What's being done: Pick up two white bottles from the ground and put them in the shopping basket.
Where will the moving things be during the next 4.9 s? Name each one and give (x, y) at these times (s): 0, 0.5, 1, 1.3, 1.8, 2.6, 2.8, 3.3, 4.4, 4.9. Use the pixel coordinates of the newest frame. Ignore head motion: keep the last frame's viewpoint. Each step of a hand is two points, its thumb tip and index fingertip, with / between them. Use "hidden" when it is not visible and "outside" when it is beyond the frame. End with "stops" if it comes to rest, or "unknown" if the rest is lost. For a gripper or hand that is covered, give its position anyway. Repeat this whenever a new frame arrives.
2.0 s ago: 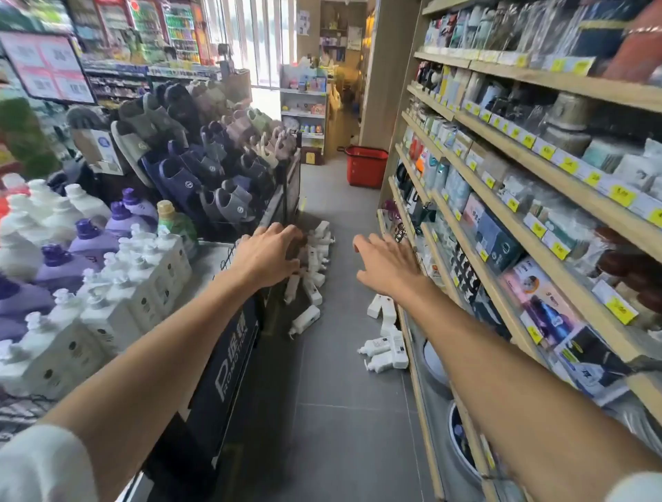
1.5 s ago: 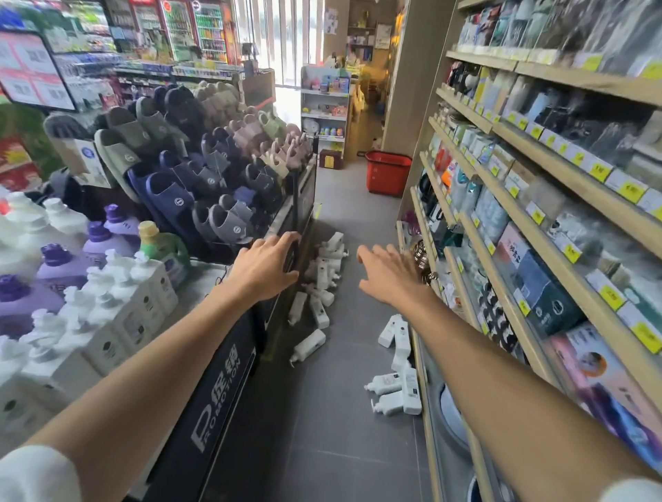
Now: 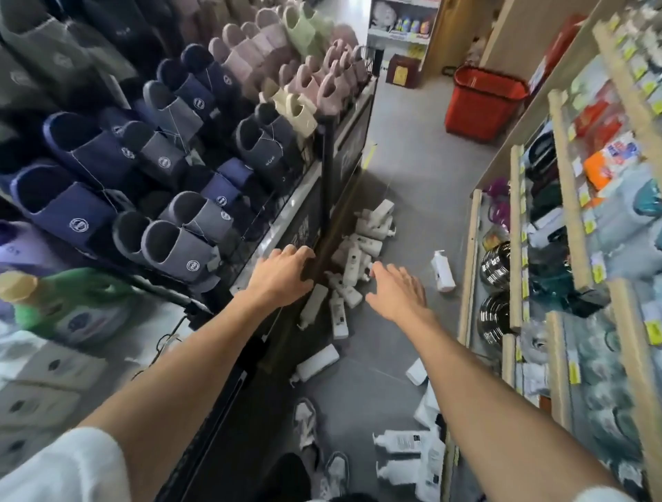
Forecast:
white pump bottle: (316, 363) (316, 363) (316, 363) (316, 363) (316, 363) (313, 343) (311, 329) (297, 319) (176, 488) outside
white pump bottle: (338, 316) (338, 316) (338, 316) (338, 316) (338, 316) (350, 321) (358, 317) (364, 300) (228, 329) outside
left hand: (311, 281)/(311, 253) (313, 253)/(313, 232) (323, 266)/(318, 248) (315, 300)/(310, 282) (322, 356)/(319, 340) (320, 349)/(307, 340) (319, 337)/(305, 325) (313, 327)/(289, 318) (194, 471)/outside outside
right hand: (371, 291)/(374, 275) (359, 257)/(364, 246) (359, 270)/(369, 262) (347, 289)/(357, 283) (338, 322)/(348, 315) (341, 324)/(354, 321) (348, 320)/(363, 318) (357, 310)/(371, 296) (243, 334)/(214, 313) outside

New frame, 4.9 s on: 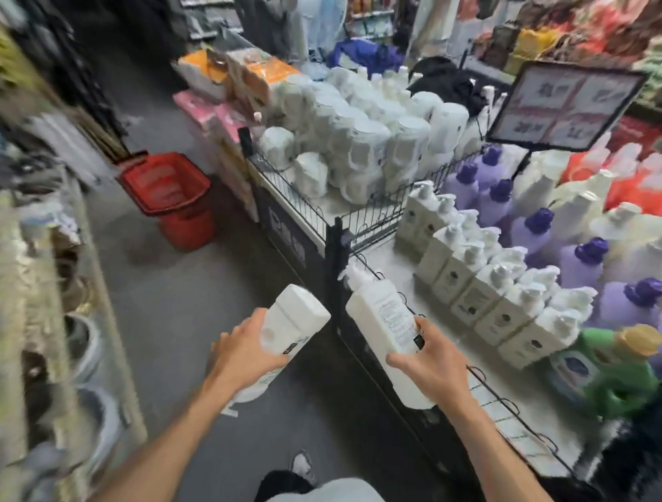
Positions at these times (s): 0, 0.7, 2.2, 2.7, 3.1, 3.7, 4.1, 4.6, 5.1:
white pump bottle: (277, 342) (174, 264) (57, 162) (37, 132) (23, 131) (61, 115) (83, 117) (126, 139) (159, 174)
white pump bottle: (391, 337) (258, 220) (122, 132) (105, 121) (91, 120) (120, 130) (128, 130) (140, 158) (173, 192)
left hand: (287, 356)/(268, 321) (185, 269)/(160, 250) (64, 160)/(46, 154) (43, 131)/(24, 125) (25, 128)/(14, 123) (60, 112)/(59, 108) (83, 114)/(85, 110) (119, 136)/(127, 133) (153, 173)/(164, 169)
right hand: (388, 359)/(403, 325) (259, 231)/(269, 213) (119, 136)/(130, 127) (100, 126)/(110, 114) (83, 122)/(94, 112) (105, 122)/(129, 126) (114, 121)/(133, 126) (130, 148)/(143, 156) (166, 182)/(174, 190)

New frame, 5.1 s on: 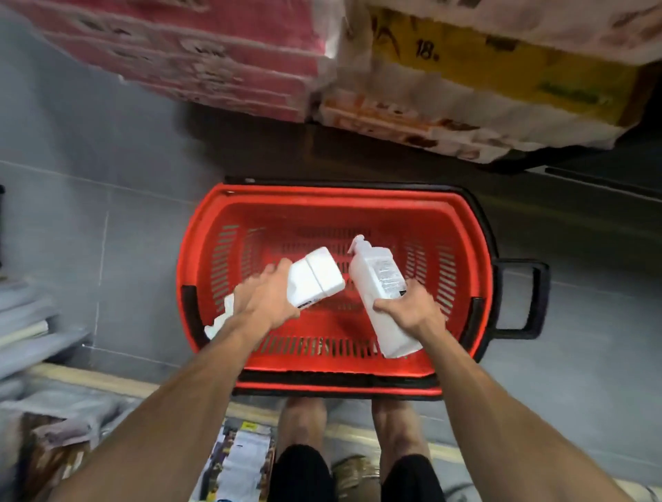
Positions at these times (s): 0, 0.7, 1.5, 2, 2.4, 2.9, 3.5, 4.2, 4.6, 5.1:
white pump bottle: (290, 288) (305, 273) (328, 273) (328, 273) (328, 273) (328, 273) hidden hidden hidden hidden
white pump bottle: (383, 297) (356, 251) (364, 246) (364, 246) (364, 246) (364, 246) hidden hidden hidden hidden
left hand: (301, 313)/(286, 271) (308, 280)/(316, 255) (311, 265)/(311, 239) (286, 351)/(304, 295) outside/(366, 430) unknown
right hand: (372, 305)/(394, 295) (359, 270)/(370, 248) (366, 280)/(373, 249) (446, 368)/(460, 298) outside unknown

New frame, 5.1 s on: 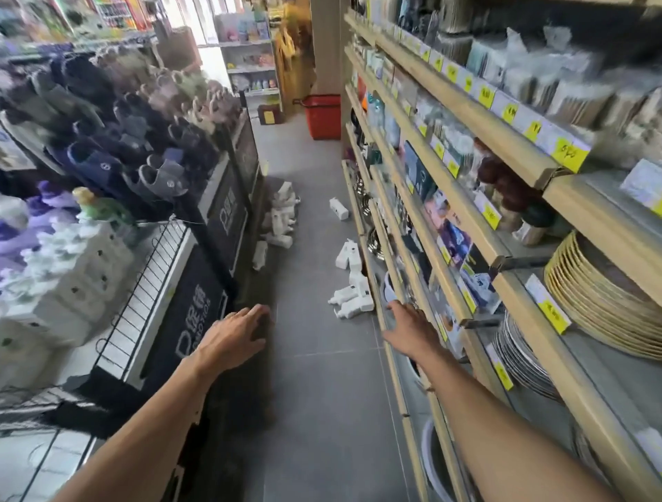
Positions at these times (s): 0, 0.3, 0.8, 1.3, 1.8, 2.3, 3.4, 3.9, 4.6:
white pump bottle: (344, 295) (344, 295) (344, 295) (344, 295) (344, 295) (344, 295) (344, 295) (344, 296) (305, 228)
white pump bottle: (364, 294) (364, 294) (364, 294) (364, 294) (364, 294) (364, 294) (364, 294) (363, 290) (342, 217)
left hand: (265, 340)/(270, 306) (274, 302)/(279, 275) (278, 238)/(283, 218) (295, 208)/(302, 195) (306, 199)/(312, 191) (317, 183)/(323, 178) (333, 281)/(334, 275) (355, 295)/(348, 287) (309, 229)/(301, 223)
right hand: (383, 331)/(386, 307) (373, 291)/(378, 273) (360, 239)/(365, 224) (353, 206)/(356, 197) (352, 196)/(355, 190) (356, 189)/(361, 187) (354, 284)/(366, 278) (355, 294)/(368, 291) (335, 219)/(350, 217)

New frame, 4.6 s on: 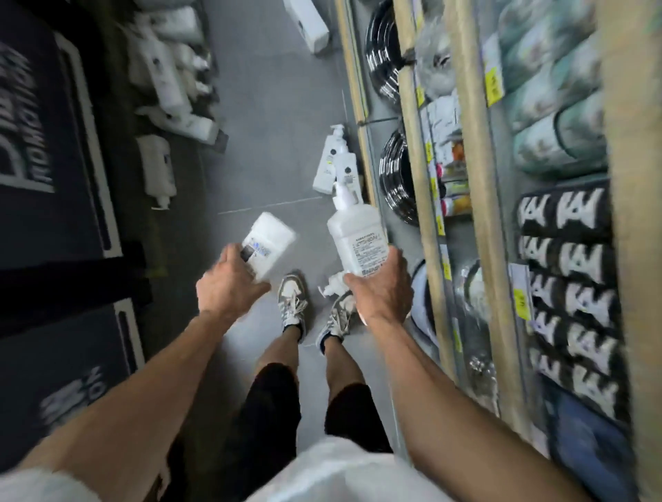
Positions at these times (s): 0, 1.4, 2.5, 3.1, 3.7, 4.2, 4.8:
white pump bottle: (254, 257) outside outside outside outside outside outside
white pump bottle: (361, 248) outside outside outside outside outside outside

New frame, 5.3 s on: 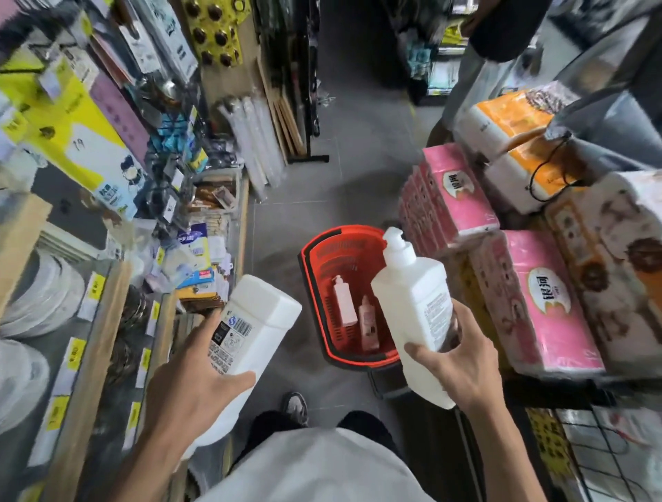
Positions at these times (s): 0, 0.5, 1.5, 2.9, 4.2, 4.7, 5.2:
white pump bottle: (240, 360) (305, 249) (360, 172) (349, 288) (382, 260) hidden hidden
white pump bottle: (417, 323) (441, 290) (402, 280) (354, 339) (350, 336) (350, 336) hidden
left hand: (255, 379)/(225, 305) (319, 263)/(292, 207) (356, 183)/(371, 156) (342, 295)/(359, 287) (370, 268)/(390, 260) (405, 297)/(433, 296) (445, 475)/outside
right hand: (410, 350)/(442, 299) (435, 293)/(468, 263) (390, 248)/(430, 243) (353, 323)/(373, 333) (402, 276)/(420, 282) (414, 325)/(440, 337) outside

